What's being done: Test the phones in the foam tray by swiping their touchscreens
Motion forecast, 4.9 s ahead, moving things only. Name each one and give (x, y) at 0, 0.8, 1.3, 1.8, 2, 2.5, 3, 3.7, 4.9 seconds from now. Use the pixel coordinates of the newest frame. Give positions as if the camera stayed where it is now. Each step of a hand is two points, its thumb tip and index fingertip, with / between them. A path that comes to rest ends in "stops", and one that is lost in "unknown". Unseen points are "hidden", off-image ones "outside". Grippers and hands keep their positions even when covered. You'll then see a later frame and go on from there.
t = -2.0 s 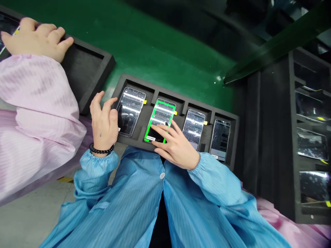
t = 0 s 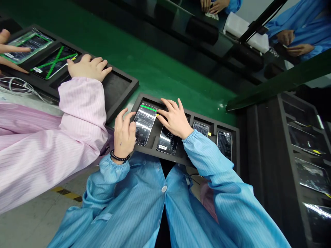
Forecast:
left hand: (133, 122)/(136, 113) (120, 125)/(127, 114) (118, 126)/(126, 115) (117, 126)/(126, 115) (114, 127)/(124, 116) (110, 130)/(122, 117) (110, 129)/(123, 118) (111, 129)/(124, 118) (118, 128)/(129, 118)
right hand: (157, 115)/(157, 112) (145, 151)/(146, 145) (144, 117)/(143, 112) (136, 129)/(135, 124) (129, 143)/(129, 138) (129, 148)/(128, 143) (149, 152)/(148, 149) (143, 112)/(140, 109) (178, 133)/(175, 129)

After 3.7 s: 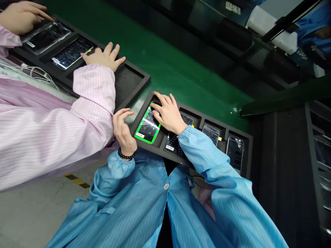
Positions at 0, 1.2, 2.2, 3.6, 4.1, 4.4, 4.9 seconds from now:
right hand: (153, 110)/(150, 106) (187, 134)/(183, 130) (182, 120)/(178, 116) (171, 115)/(168, 111) (162, 119)/(160, 116) (148, 132)/(147, 129) (139, 138)/(137, 135)

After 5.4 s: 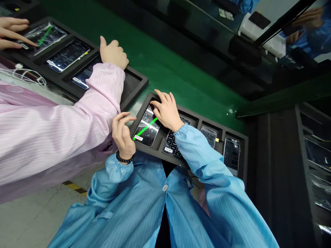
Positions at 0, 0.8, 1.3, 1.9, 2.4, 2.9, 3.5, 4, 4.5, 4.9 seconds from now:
left hand: (123, 126)/(136, 120) (123, 126)/(135, 120) (123, 127)/(136, 120) (159, 121)/(162, 116) (155, 120)/(156, 108) (137, 133)/(132, 119) (138, 155)/(146, 146) (140, 159)/(146, 145) (140, 160)/(147, 144) unknown
right hand: (155, 108)/(151, 105) (156, 147)/(150, 141) (184, 140)/(175, 129) (194, 134)/(188, 129) (200, 141)/(198, 131) (203, 151)/(199, 140) (183, 158)/(176, 148) (177, 160)/(174, 149) (176, 160)/(173, 148) (178, 162)/(175, 146)

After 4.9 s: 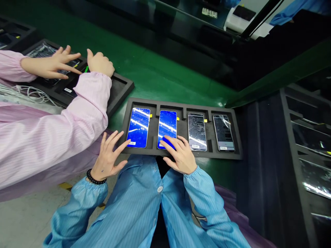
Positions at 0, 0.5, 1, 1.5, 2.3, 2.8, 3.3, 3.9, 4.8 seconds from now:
smartphone with blue marking on its screen film: (139, 127) (139, 127) (138, 128) (136, 128) (178, 171) (182, 179) (185, 173) (194, 180) (193, 179)
right hand: (164, 156)/(160, 142) (164, 156)/(160, 142) (178, 117)/(174, 111) (189, 157)/(183, 147) (209, 171)/(207, 179) (218, 207)/(207, 198) (213, 192)/(208, 193) (222, 172)/(208, 159) (224, 160)/(207, 158)

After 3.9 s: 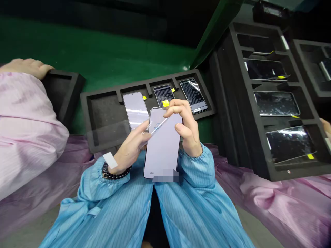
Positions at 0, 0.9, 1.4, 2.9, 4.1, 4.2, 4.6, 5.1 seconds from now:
smartphone with blue marking on its screen film: (163, 144) (158, 143) (98, 123) (108, 116) stops
smartphone with yellow-tabbed screen film: (137, 111) (137, 111) (137, 111) (139, 112) (148, 154) (148, 155) (148, 158) (155, 141)
left hand: (156, 133)/(162, 119) (146, 132)/(156, 121) (83, 107)/(96, 109) (132, 88)/(129, 98) (142, 136)/(141, 120) (141, 138)/(142, 121) (133, 147)/(133, 123) (152, 134)/(151, 127)
right hand: (176, 124)/(164, 118) (174, 112)/(164, 118) (181, 111)/(174, 113) unknown

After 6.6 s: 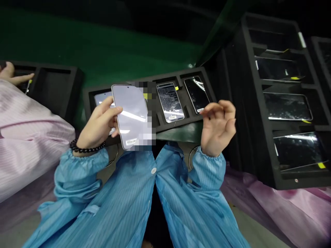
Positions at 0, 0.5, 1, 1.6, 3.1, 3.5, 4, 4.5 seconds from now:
smartphone with yellow-tabbed screen film: (131, 116) (143, 106) stops
left hand: (128, 109)/(128, 103) (92, 110)/(96, 98) (107, 145)/(108, 128) (106, 145)/(105, 129) (107, 145)/(102, 128) (106, 144)/(99, 127) (97, 119)/(94, 101) (110, 119)/(113, 108)
right hand: (229, 118)/(217, 103) (185, 122)/(175, 115) (144, 131)/(138, 124) (143, 133)/(139, 125) (144, 133)/(138, 121) (144, 133)/(138, 119) (150, 108)/(144, 101) (157, 101)/(152, 105)

